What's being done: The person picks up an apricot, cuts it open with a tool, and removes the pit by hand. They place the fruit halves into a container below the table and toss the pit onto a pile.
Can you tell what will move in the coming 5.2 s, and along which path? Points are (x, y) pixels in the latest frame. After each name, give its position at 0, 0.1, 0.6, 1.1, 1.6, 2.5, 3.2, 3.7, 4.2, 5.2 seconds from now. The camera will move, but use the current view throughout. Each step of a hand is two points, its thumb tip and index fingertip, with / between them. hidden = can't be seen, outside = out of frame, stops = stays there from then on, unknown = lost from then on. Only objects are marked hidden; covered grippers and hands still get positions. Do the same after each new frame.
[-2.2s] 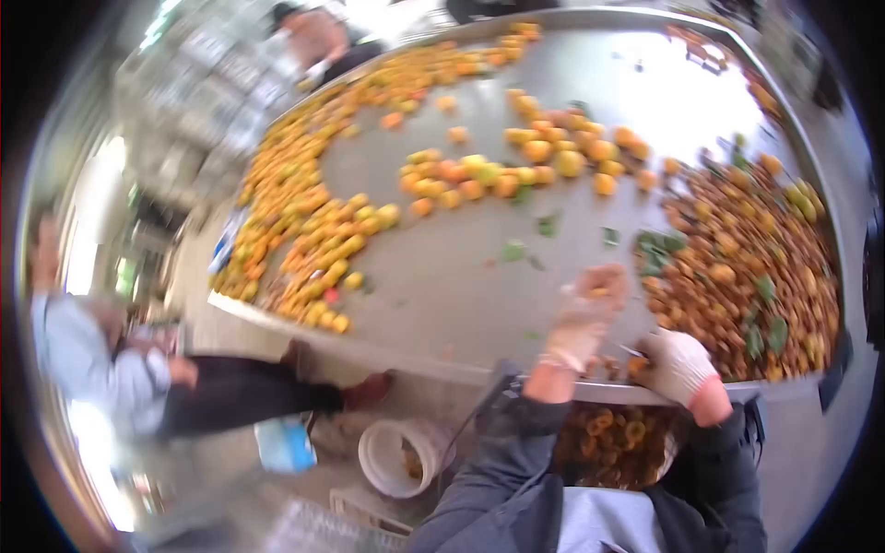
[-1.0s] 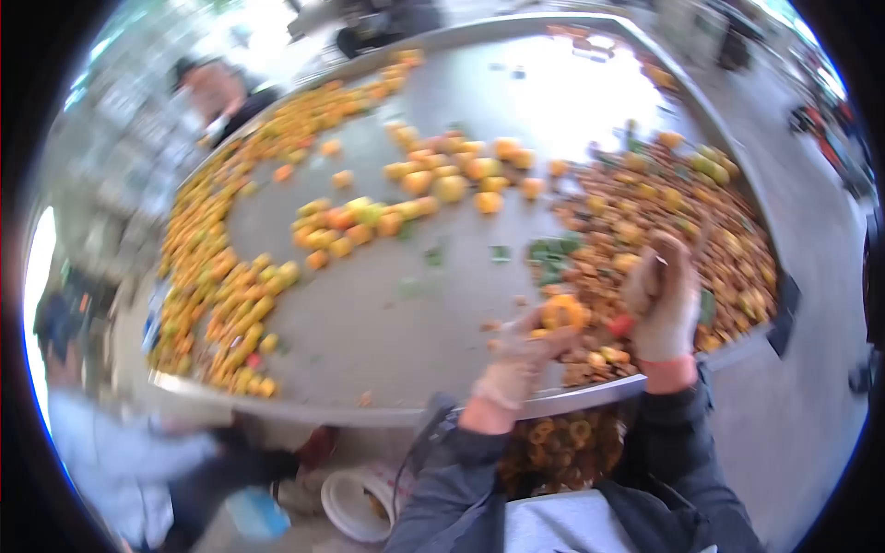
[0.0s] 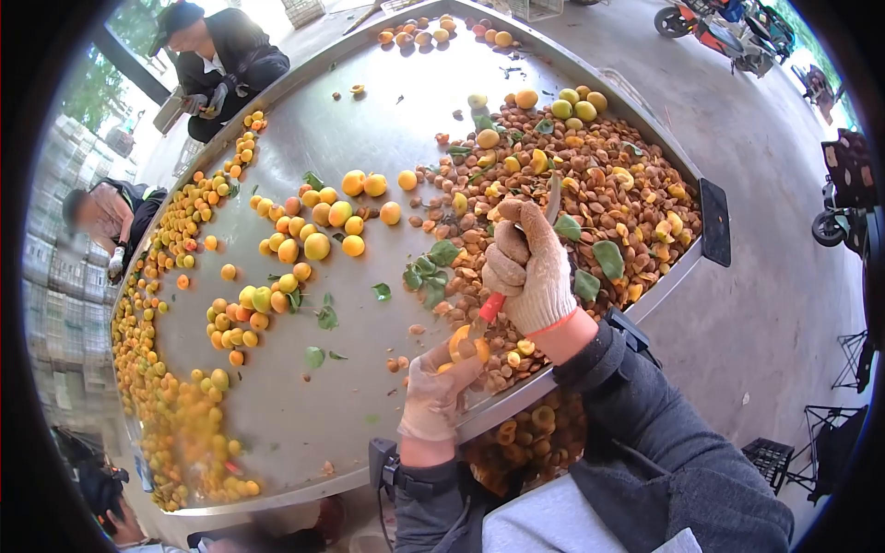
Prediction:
curved knife with red handle: (532, 246) (530, 246) (511, 250) (509, 251) (516, 245) (433, 334) (507, 277) (460, 302) (449, 355) (451, 319)
orange apricot: (467, 347) (464, 347) (469, 352) (474, 361) (428, 328) (408, 331) hidden hidden hidden hidden
yellow-orange apricot: (353, 245) (353, 245) (353, 245) (353, 245) (353, 245) (353, 245) (355, 244) (383, 293) (405, 336) (440, 326)
left hand: (479, 353)/(477, 332) (476, 354)/(476, 333) (473, 370)/(477, 338) (456, 347)/(476, 333) (440, 343)/(423, 312) (411, 339)/(400, 318) (354, 261)/(358, 234) (386, 301)/(377, 278) (405, 348)/(403, 314) (440, 347)/(417, 306)
right hand: (525, 206)/(504, 210) (521, 208)/(500, 211) (508, 208)/(490, 218) (496, 223)/(483, 233) (481, 233)/(474, 237) (438, 332)/(432, 320) (482, 269)/(465, 267) (453, 325)/(439, 314) (449, 368)/(430, 362) (437, 329)/(427, 310)

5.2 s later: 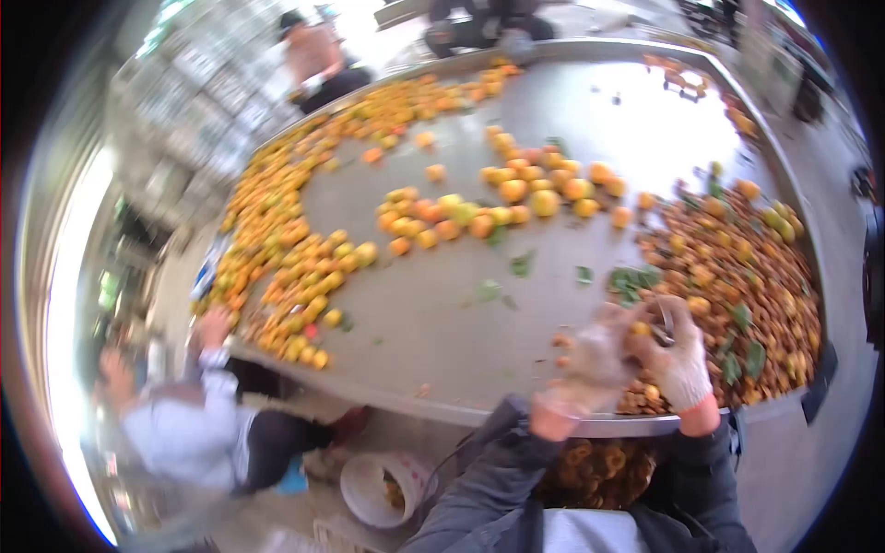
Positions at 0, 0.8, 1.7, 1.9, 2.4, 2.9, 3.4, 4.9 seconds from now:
curved knife with red handle: (661, 329) (747, 314) (726, 325) (721, 326) (709, 319) (648, 347) (740, 312) (704, 298)
yellow-orange apricot: (640, 330) (629, 330) hidden hidden (628, 342) (622, 313) (655, 356) hidden
left hand: (633, 347)/(643, 304) (614, 325)/(625, 314) (645, 339)/(657, 344) (658, 337)/(659, 345) (631, 332)/(631, 310) (595, 304)/(618, 296) (645, 363)/(653, 340) (461, 247)/(455, 229)
right hand: (647, 330)/(646, 311) (729, 294)/(719, 282) (741, 295)/(725, 279) (721, 302)/(706, 286) (683, 312)/(677, 300) (637, 342)/(635, 319) (719, 297)/(712, 291) (683, 302)/(672, 293)

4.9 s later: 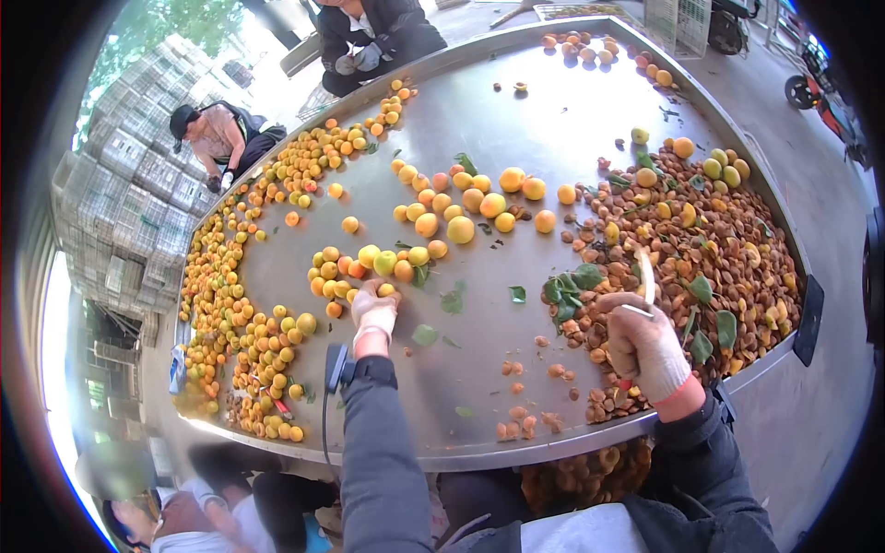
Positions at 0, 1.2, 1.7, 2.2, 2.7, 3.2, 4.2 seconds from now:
curved knife with red handle: (646, 297) (566, 388) (570, 387) (568, 381) (565, 368) (583, 382) (612, 345)
yellow-orange apricot: (384, 289) (530, 364) (546, 357) (545, 357) (557, 359) (560, 359) (581, 350)
left hand: (391, 294)/(381, 277) (533, 381)/(527, 331) (571, 376)/(538, 338) (568, 379)/(539, 339) (575, 382)/(557, 343) (578, 377)/(553, 345) (585, 371)/(586, 342)
right hand: (622, 309)/(608, 300) (561, 398)/(544, 382) (562, 379)/(547, 360) (555, 394)/(543, 383) (555, 397)/(550, 400) (572, 382)/(565, 363) (586, 372)/(583, 344)

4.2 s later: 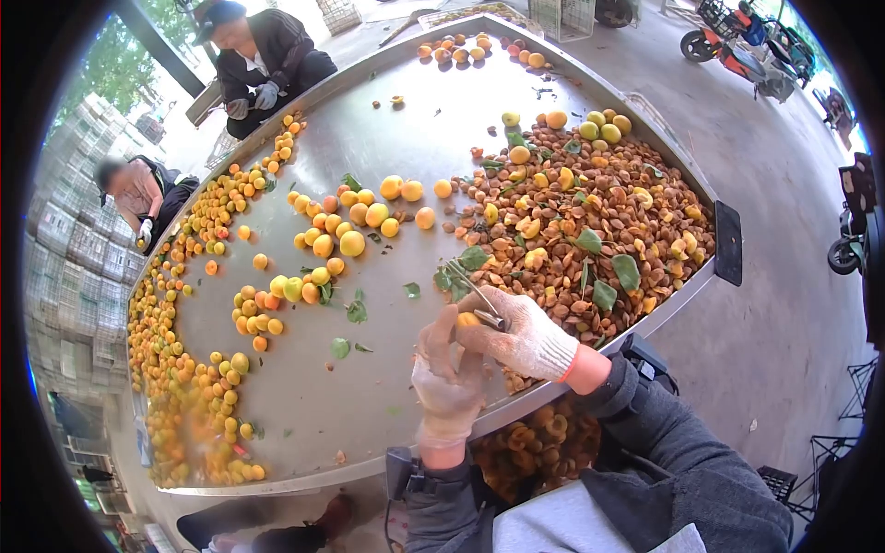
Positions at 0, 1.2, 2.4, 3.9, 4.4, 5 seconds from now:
curved knife with red handle: (488, 308) (571, 273) (529, 280) (460, 342) (465, 332) (470, 313)
yellow-orange apricot: (467, 322) (458, 343) (494, 367) hidden (424, 336) (432, 333)
left hand: (470, 338)/(457, 310) (440, 333)/(452, 320) (462, 332)/(487, 316) (407, 323)/(427, 305) (409, 334)/(414, 318) (417, 334)/(421, 319)
right hand: (465, 337)/(462, 314) (519, 275)/(505, 256) (503, 274)/(496, 261) (453, 347)/(446, 330) (457, 330)/(457, 317) (461, 320)/(455, 293)

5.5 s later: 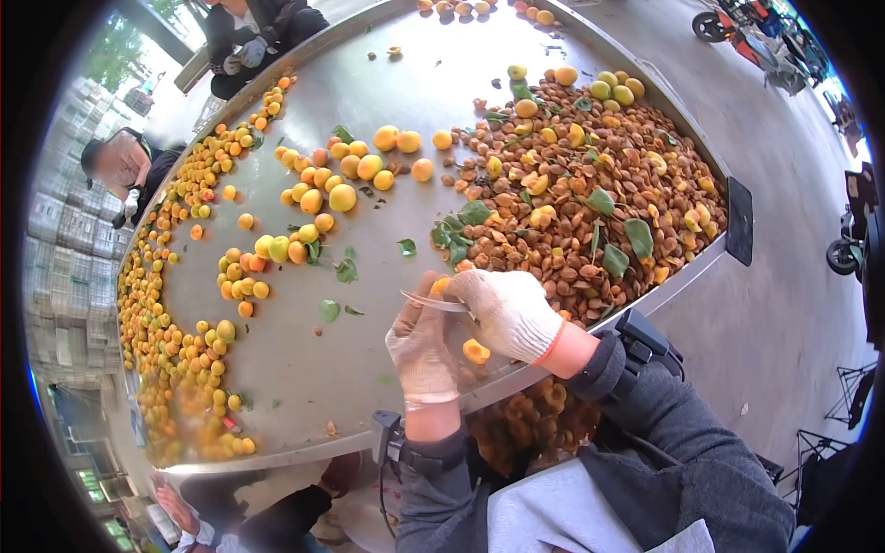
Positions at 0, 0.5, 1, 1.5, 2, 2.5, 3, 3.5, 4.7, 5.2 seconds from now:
curved knife with red handle: (451, 306) (549, 212) (544, 208) (535, 205) (476, 274) (463, 309) (463, 314) (475, 312) stops
pinkish orange apricot: (297, 252) (297, 252) (297, 252) (302, 244) (382, 270) (423, 282) (418, 291) (447, 298) (446, 307) (458, 305)
left hand: (435, 293)/(432, 274) (483, 355)/(465, 345) (487, 365)/(474, 329) (310, 239)/(303, 245) (381, 283)/(363, 253) (428, 295)/(411, 260) (426, 304)/(407, 268) (468, 316)/(431, 271) (460, 311)/(443, 276) (487, 315)/(453, 278)
right hand: (463, 312)/(448, 291) (515, 218)/(511, 210) (506, 213)/(498, 209) (497, 216)/(493, 214) (464, 301)/(449, 292) (460, 322)/(447, 307) (464, 328)/(447, 314) (464, 321)/(444, 299) (465, 328)/(452, 319) (466, 327)/(458, 313)

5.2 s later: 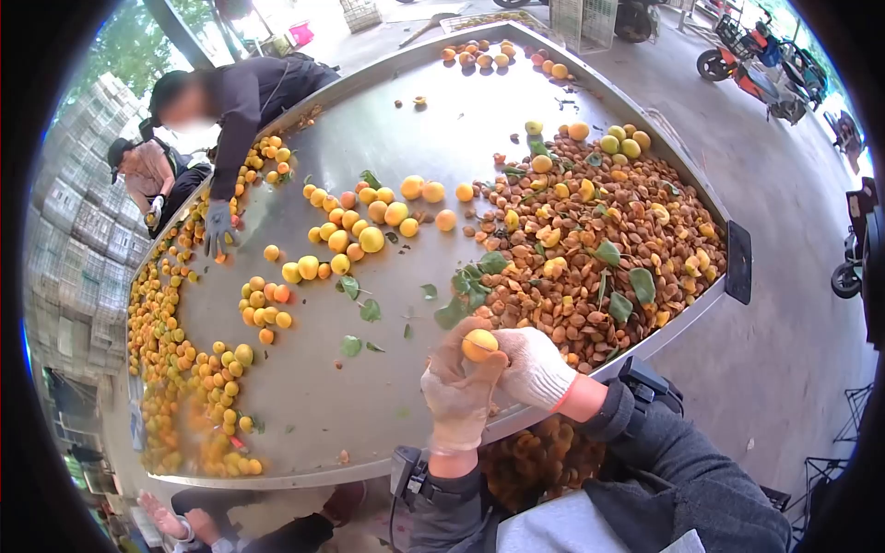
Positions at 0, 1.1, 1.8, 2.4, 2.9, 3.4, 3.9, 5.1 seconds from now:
curved knife with red handle: (498, 354) (555, 318) (609, 306) (555, 280) (547, 287) (565, 254) (502, 307) (522, 279)
pinkish orange apricot: (480, 344) (450, 343) (511, 342) hidden hidden (472, 311) (444, 330) hidden
left hand: (505, 354)/(475, 321) (432, 333)/(451, 313) (501, 328)/(518, 330) (481, 313)/(494, 306) (485, 314)/(510, 307) (494, 303)/(480, 283) (429, 333)/(436, 314) (346, 264)/(332, 253)
right hand: (484, 365)/(477, 352) (532, 341)/(515, 340) (550, 297)/(551, 279) (549, 245)/(538, 226) (542, 252)/(527, 236) (530, 264)/(517, 248) (480, 314)/(473, 303) (499, 290)/(493, 277)

